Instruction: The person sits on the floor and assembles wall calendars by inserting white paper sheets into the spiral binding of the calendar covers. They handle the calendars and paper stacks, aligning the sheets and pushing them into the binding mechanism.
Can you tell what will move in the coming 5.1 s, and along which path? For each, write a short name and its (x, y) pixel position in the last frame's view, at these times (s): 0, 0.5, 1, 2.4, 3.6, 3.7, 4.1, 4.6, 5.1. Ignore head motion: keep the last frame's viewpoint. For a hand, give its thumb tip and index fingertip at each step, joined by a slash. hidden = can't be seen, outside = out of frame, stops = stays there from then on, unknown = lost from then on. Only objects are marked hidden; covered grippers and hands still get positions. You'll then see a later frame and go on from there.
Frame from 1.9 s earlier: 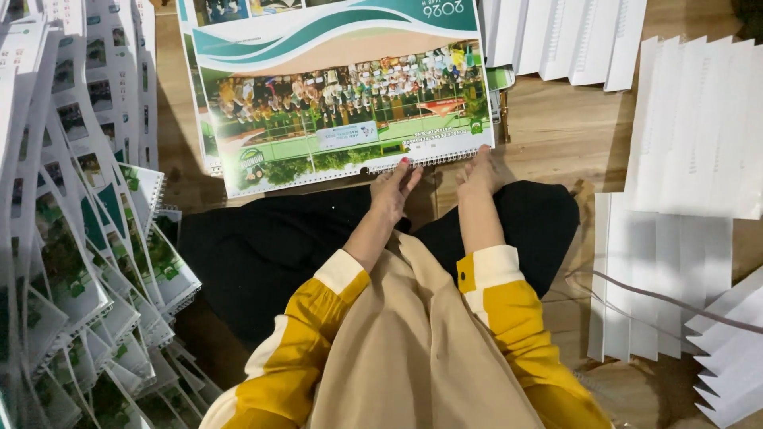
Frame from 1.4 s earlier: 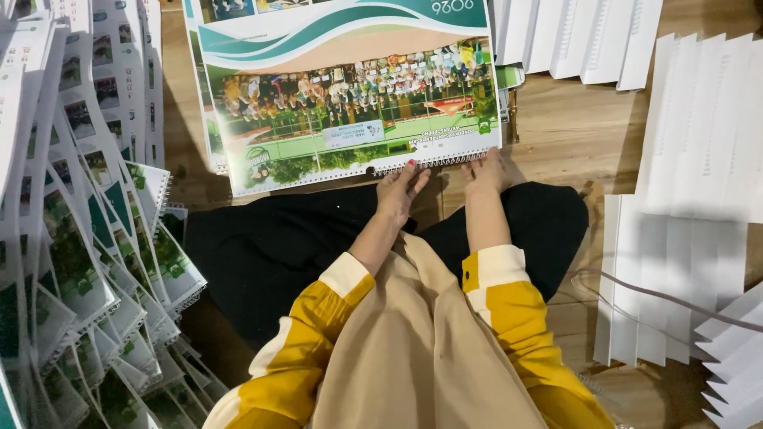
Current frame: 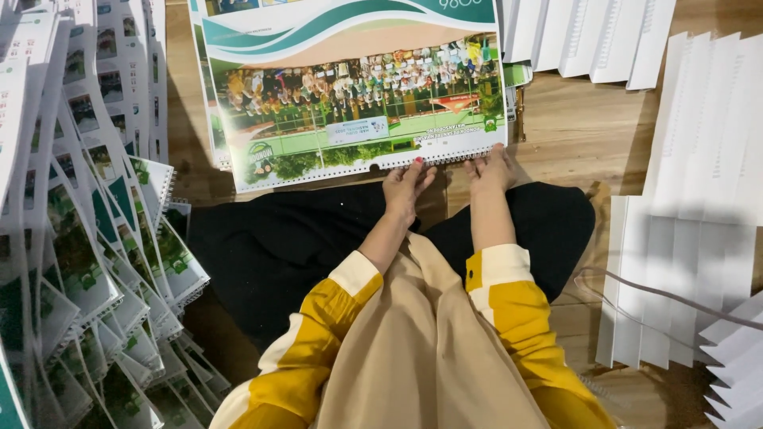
2026 wall calendar: (355, 83) (358, 82) (358, 83) (354, 82) (358, 83) (359, 82) (356, 82) (354, 80) (350, 50)
white wire spiral binding: (446, 160) (448, 159) (446, 161) (442, 160) (445, 158) (446, 158) (444, 158) (444, 159) (461, 144)
left hand: (419, 157)/(412, 167) (421, 157)/(417, 165) (408, 163)/(403, 168) (409, 160)/(399, 171) (405, 164)/(385, 169) (405, 164)/(382, 170) (408, 159)/(379, 169) (409, 160)/(377, 168) (415, 147)/(408, 157)
right hand: (501, 144)/(500, 149) (484, 144)/(491, 152) (489, 148)/(490, 153) (487, 151)/(486, 153) (490, 150)/(486, 152) (492, 148)/(490, 151) (500, 144)/(497, 147) (489, 141)/(488, 150) (585, 89)/(583, 77)

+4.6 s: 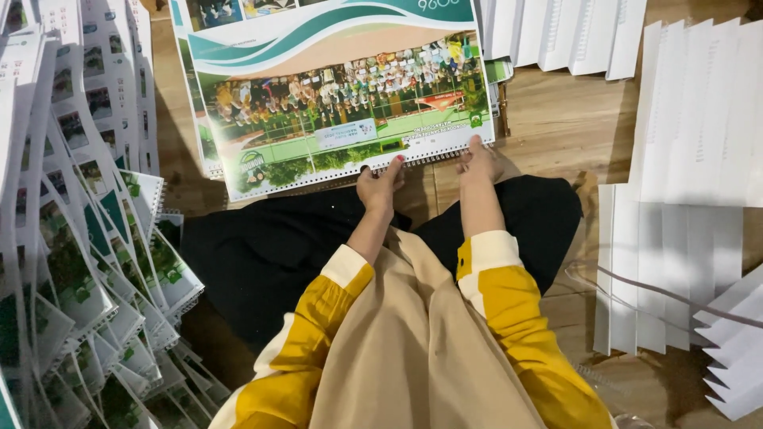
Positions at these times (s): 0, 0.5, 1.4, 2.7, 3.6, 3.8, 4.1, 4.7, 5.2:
2026 wall calendar: (340, 83) (333, 54) (362, 60) (365, 75) (369, 77) stops
white wire spiral binding: (434, 156) (449, 139) (468, 132) (461, 133) (464, 132) (463, 132) (463, 133) (466, 134) (467, 138)
left hand: (399, 158)/(368, 169) (403, 144)/(397, 156) (346, 184)/(346, 184) (328, 195)/(330, 191) (321, 180)/(329, 188) (322, 178)/(329, 187) (300, 186)/(313, 190) (311, 186)/(312, 192) (299, 192)/(303, 187)
right hand: (476, 135)/(476, 144) (565, 77)/(563, 66) (536, 48)/(547, 48) (381, 178)/(386, 188) (374, 163)/(380, 171) (373, 162)/(382, 168) (377, 159)/(384, 168) stops

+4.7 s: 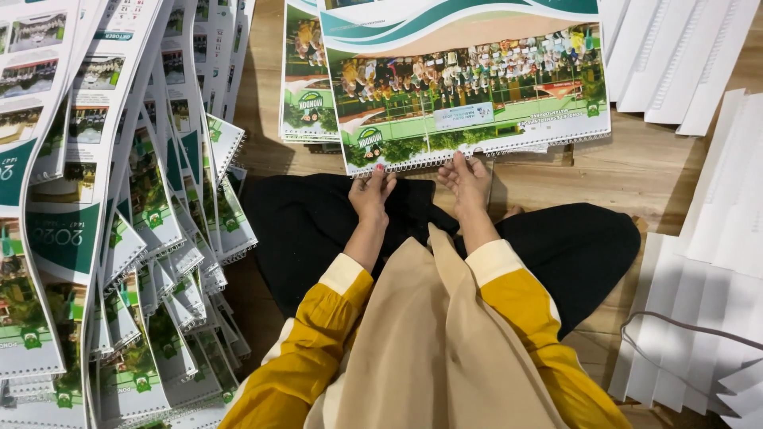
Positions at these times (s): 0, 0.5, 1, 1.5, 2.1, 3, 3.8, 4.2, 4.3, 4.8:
2026 wall calendar: (465, 74) (466, 73) (472, 74) (479, 77) (478, 74) (486, 71) (485, 70) (480, 69) stops
white wire spiral binding: (550, 144) (550, 148) (556, 146) (562, 146) (562, 143) (569, 135) (570, 137) (564, 140) (563, 142) (555, 147)
white wire spiral binding: (407, 167) (406, 168) (411, 168) (419, 170) (420, 170) (429, 167) (426, 165) (419, 166) (419, 167) (411, 167)
left hand: (379, 167)/(376, 174) (365, 171)/(367, 168) (368, 172)/(369, 174) (375, 173)/(372, 176) (365, 176)/(365, 171) (380, 174)/(374, 165) (392, 171)/(384, 168) (404, 167)/(395, 170) (401, 167)/(396, 170) (387, 170)/(381, 176)
right hand: (458, 152)/(459, 159) (458, 152)/(460, 164) (465, 153)/(471, 160) (473, 151)/(473, 163) (433, 162)/(438, 165) (390, 170)/(400, 169) (433, 152)/(432, 166) (451, 153)/(459, 162) (459, 153)/(466, 161) (463, 154)/(468, 161)

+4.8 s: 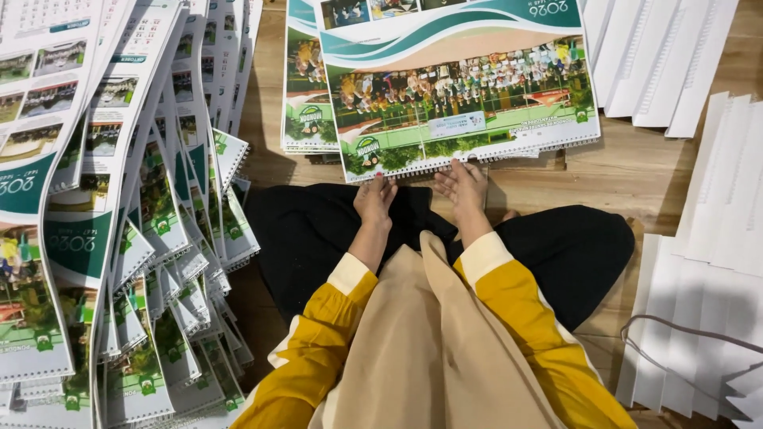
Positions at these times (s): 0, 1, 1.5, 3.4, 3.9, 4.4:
2026 wall calendar: (458, 79) (414, 31) (406, 67) (362, 24) stops
2026 wall calendar sheets: (306, 81) (306, 81) (306, 81) (306, 81) (430, 37) (427, 43)
white wire spiral binding: (540, 149) (469, 189) (439, 217) hidden hidden hidden
white wire spiral binding: (404, 173) (334, 180) (296, 169) hidden hidden hidden
left hand: (381, 176)/(376, 183) (395, 169)/(385, 174) (380, 182)/(345, 179) unknown
right hand: (453, 159)/(458, 165) (519, 166)/(531, 163) (491, 177)/(503, 184) (541, 142)/(535, 139) (547, 144)/(540, 140) (562, 123)/(555, 119)

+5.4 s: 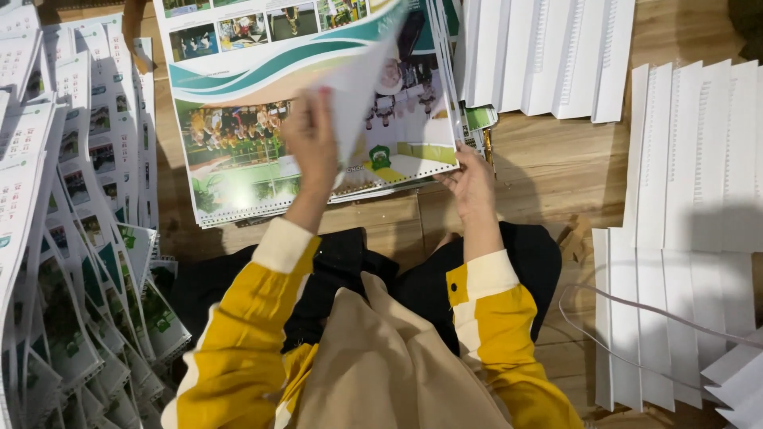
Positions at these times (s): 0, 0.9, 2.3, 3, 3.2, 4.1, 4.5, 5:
2026 wall calendar sheets: (312, 95) (306, 95) (309, 95) (306, 92) (307, 95) (298, 92) (289, 96) (293, 96)
left hand: (322, 92)/(331, 112) (400, 147)/(424, 135) (433, 158)/(432, 134) (434, 152)/(428, 129) (433, 152)/(427, 128) (180, 138)/(156, 119) (376, 145)/(399, 141) (399, 158)/(421, 150)
right hand: (458, 150)/(454, 144) (456, 145)/(445, 144) (453, 143)/(449, 145) (446, 145)/(442, 138) (444, 146)/(441, 137) (459, 166)/(460, 153) (456, 153)/(452, 141) (457, 144)/(446, 141)

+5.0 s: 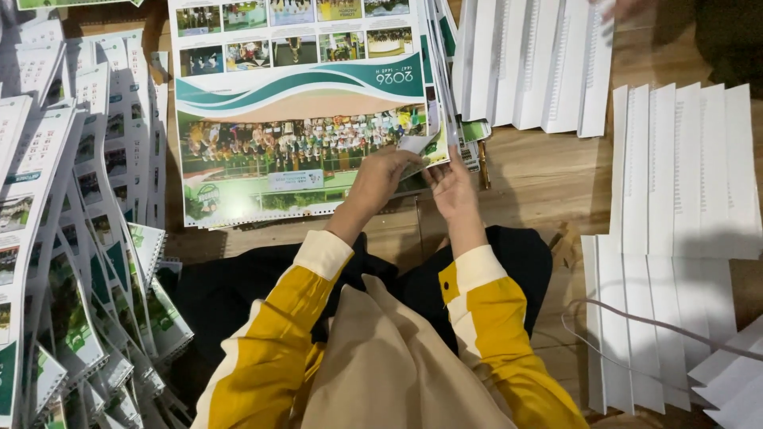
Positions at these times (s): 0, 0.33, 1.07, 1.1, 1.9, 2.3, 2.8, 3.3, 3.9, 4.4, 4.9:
2026 wall calendar sheets: (304, 102) (304, 100) (303, 101) (304, 102) (310, 101) (293, 100) (253, 66) (316, 175) (330, 163) (353, 153) (353, 40)
left hand: (403, 160)/(423, 153) (431, 171)/(425, 149) (257, 108)/(232, 85) (286, 113)/(270, 92) (273, 115)/(276, 93) (411, 185)/(420, 166) (240, 92)/(251, 95) (375, 278)/(367, 216) (212, 223)/(195, 231) (224, 221)/(214, 202) (168, 103)/(124, 79)
right hand: (456, 150)/(445, 148) (445, 156)/(446, 149) (445, 160)/(446, 158) (444, 159)/(444, 157) (458, 181)/(454, 190) (452, 167)/(452, 166) (445, 161)/(434, 163) (445, 183)/(462, 175) (436, 182)/(458, 179) (483, 176)/(492, 161) (480, 89)/(502, 76)

